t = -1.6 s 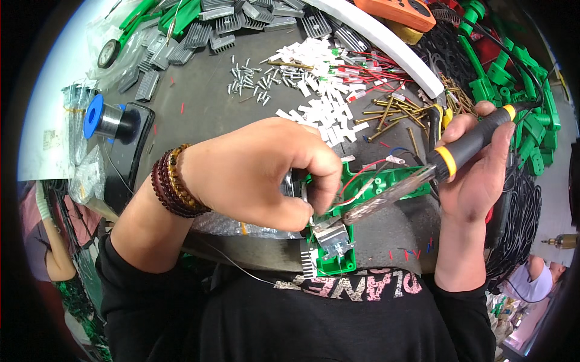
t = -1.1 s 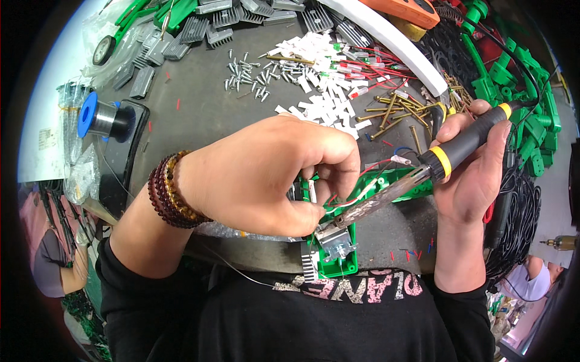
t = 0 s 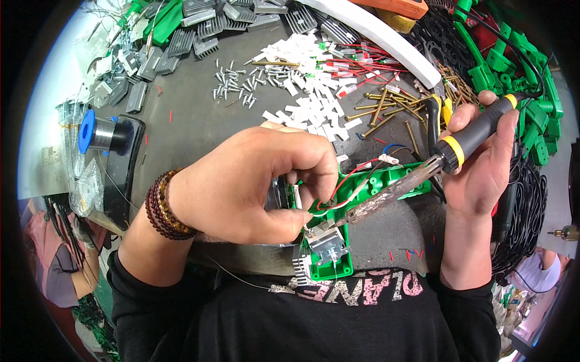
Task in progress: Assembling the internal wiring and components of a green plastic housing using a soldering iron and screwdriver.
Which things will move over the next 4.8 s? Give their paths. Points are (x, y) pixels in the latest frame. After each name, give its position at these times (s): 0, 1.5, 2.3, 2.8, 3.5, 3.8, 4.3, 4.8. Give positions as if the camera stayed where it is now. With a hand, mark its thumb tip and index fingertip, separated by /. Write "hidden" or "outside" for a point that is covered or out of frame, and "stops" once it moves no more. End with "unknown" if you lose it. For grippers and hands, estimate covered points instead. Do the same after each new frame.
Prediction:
black and yellow soldering iron: (451, 153) (439, 151) stops
solder wire: (227, 271) (134, 216) (154, 195) (159, 190) (124, 172) (122, 170) (124, 172) (136, 174)
left hand: (305, 224)/(311, 201) (244, 297)/(253, 282) (300, 236)/(305, 228) (294, 235)/(317, 226) (360, 174)/(371, 144) (376, 159)/(379, 148) (378, 151)/(383, 141) (333, 155)/(340, 144)
right hand: (514, 117)/(480, 87) (503, 112)/(468, 87) (499, 109)/(462, 89) unknown

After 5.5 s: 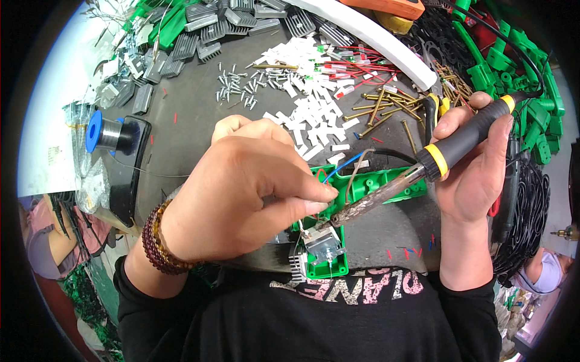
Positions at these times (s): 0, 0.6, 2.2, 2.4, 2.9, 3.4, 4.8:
black and yellow soldering iron: (436, 161) (443, 165) (456, 3) (456, 3) (456, 3) (456, 3) hidden
black power cord with blue and brown leads: (403, 157) (401, 163) (418, 165) (417, 165) (430, 171) (434, 171) (434, 178)
left hand: (305, 211)/(319, 199) (303, 221)/(314, 216) (301, 225)/(321, 219) (297, 224)/(316, 219) (301, 226)/(322, 222) (304, 226)/(319, 223) (302, 230)/(305, 215)
right hand: (510, 120)/(471, 90) (521, 132)/(483, 97) (361, 227)/(351, 212) (356, 228)/(348, 211) (344, 268)/(331, 257) (339, 264)/(323, 257) (332, 263)/(325, 262)

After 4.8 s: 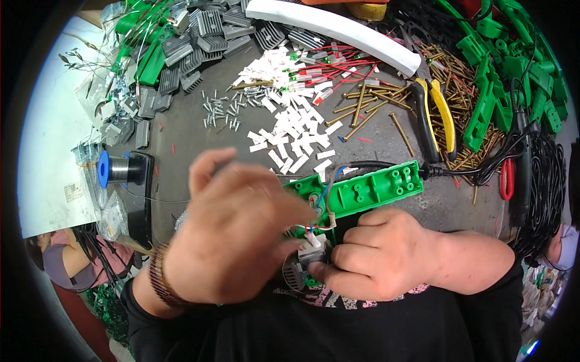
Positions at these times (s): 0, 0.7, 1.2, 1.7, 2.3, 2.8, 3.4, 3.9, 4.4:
green housing base with bubble-wrapped nozzle: (326, 197) (326, 197) (326, 197) (326, 197) (314, 199) (314, 200) (314, 201) (293, 202) (292, 217)
solder wire: (163, 201) hidden hidden (158, 199) (184, 202) (211, 189) (220, 186) stops
black power cord with blue and brown leads: (428, 170) (428, 170) (428, 170) (428, 170) (428, 170) (421, 184) (423, 192) (425, 189) (426, 188)
metal thermostat switch: (313, 252) (315, 257) (317, 254) (316, 247) (320, 254) (324, 255) (321, 258) (319, 263) (313, 260)
left hand: (293, 240)/(294, 226) (282, 240)/(286, 241) (282, 239)/(284, 245) (294, 255)/(276, 247) (318, 273)/(300, 251) (309, 272)/(320, 255) (309, 268)/(314, 255) (326, 284)/(313, 257) (319, 285)/(292, 262)
right hand: (333, 268)/(324, 268) (340, 280)/(321, 272) (335, 275)/(339, 272) (338, 266)/(330, 256) (368, 247)/(357, 230) (430, 191)/(430, 174) (430, 205)/(427, 182) (318, 216)/(311, 203) (302, 197)/(301, 193)

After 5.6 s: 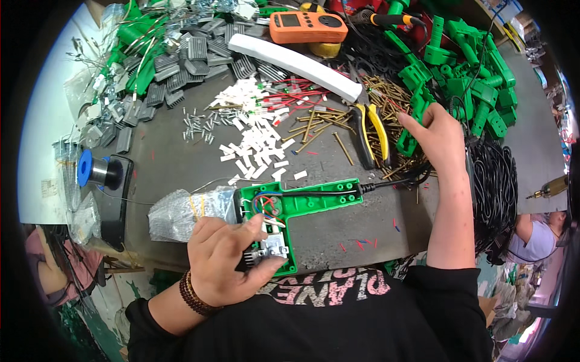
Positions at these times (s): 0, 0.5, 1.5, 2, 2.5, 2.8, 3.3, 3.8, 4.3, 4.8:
green housing base with bubble-wrapped nozzle: (270, 205) (281, 205) (277, 205) (261, 245) (279, 203) (254, 219) (269, 260) (283, 231) (268, 253) (265, 257)
green housing cover: (417, 118) (474, 106) (437, 178) (291, 206) (419, 190) (297, 212) (288, 216) (303, 212) (287, 216) (268, 220)
black power cord with blue and brown leads: (367, 188) (367, 188) (356, 187) (391, 175) (350, 189) (380, 187) stops
left hand: (274, 262)/(260, 218) (284, 268)/(271, 214) (286, 265)/(269, 193) (287, 264)/(269, 211) (283, 255)/(273, 207) (268, 235)/(247, 177) (266, 271)/(256, 214) (278, 265)/(265, 244) (272, 268)/(249, 226) (256, 271)/(269, 229)
right hand: (402, 119)/(431, 130) (461, 140)/(452, 130) (370, 183)/(374, 171) (309, 202)/(308, 181) (374, 211)/(363, 144) (317, 215)/(313, 171) (318, 209)/(315, 174) (323, 210)/(327, 167) (317, 209)/(307, 174) (323, 305)/(276, 247)

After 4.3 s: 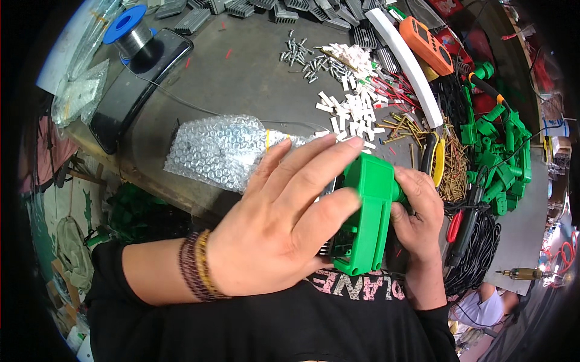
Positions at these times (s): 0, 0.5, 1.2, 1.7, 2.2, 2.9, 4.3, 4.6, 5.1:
green housing base with bubble-wrapped nozzle: (340, 231) (331, 233) (334, 184) (329, 209) (330, 199) (331, 210) (328, 200) stops
green housing cover: (373, 199) (363, 196) (369, 176) (358, 189) (359, 192) (364, 194) (359, 196) stops
left hand: (323, 247)/(349, 194) (301, 245)/(361, 206) (300, 215)/(356, 190) (309, 238)/(351, 181) (303, 227)/(358, 180) (299, 226)/(363, 190) (396, 128)/(401, 118) (401, 119)/(403, 112) (384, 174)/(379, 170)
right hand: (380, 204)/(392, 168) (369, 299)/(355, 227) (331, 248)/(326, 246) (347, 269)/(349, 241) (370, 226)/(367, 247) (355, 246)/(356, 230) (444, 181)/(446, 173) (452, 170)/(457, 167) (405, 246)/(408, 240)

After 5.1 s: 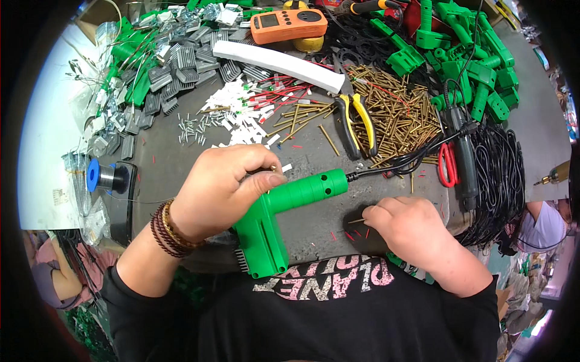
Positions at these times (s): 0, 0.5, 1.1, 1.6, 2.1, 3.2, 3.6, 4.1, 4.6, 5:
green housing cover: (265, 213) (263, 233) (239, 225) (239, 225) (239, 225) (239, 225) (239, 225) (239, 225) (262, 240) (262, 246)
long brass screw: (357, 222) (284, 223) (269, 221) (269, 221) (269, 221) (269, 221) (269, 221) (269, 221) hidden hidden
long brass screw: (273, 168) (273, 178) (273, 189) (273, 189) (273, 189) (273, 189) (273, 189) hidden hidden hidden
left hand: (275, 182)/(272, 179) (292, 192)/(299, 178) (202, 140)/(195, 135) (193, 138)/(187, 132) (265, 282)/(253, 273) (254, 285)/(250, 279) (202, 140)/(196, 136) (280, 178)/(281, 167) (301, 205)/(312, 176) (299, 214)/(311, 178)
right hand: (378, 223)/(374, 217) (308, 231)/(298, 224) (232, 123)/(240, 116) (288, 245)/(266, 245) (300, 239)/(290, 230) (246, 185)/(247, 178) (235, 153)/(232, 147) (325, 164)/(313, 162) (419, 159)/(420, 141) (464, 159)/(477, 133)

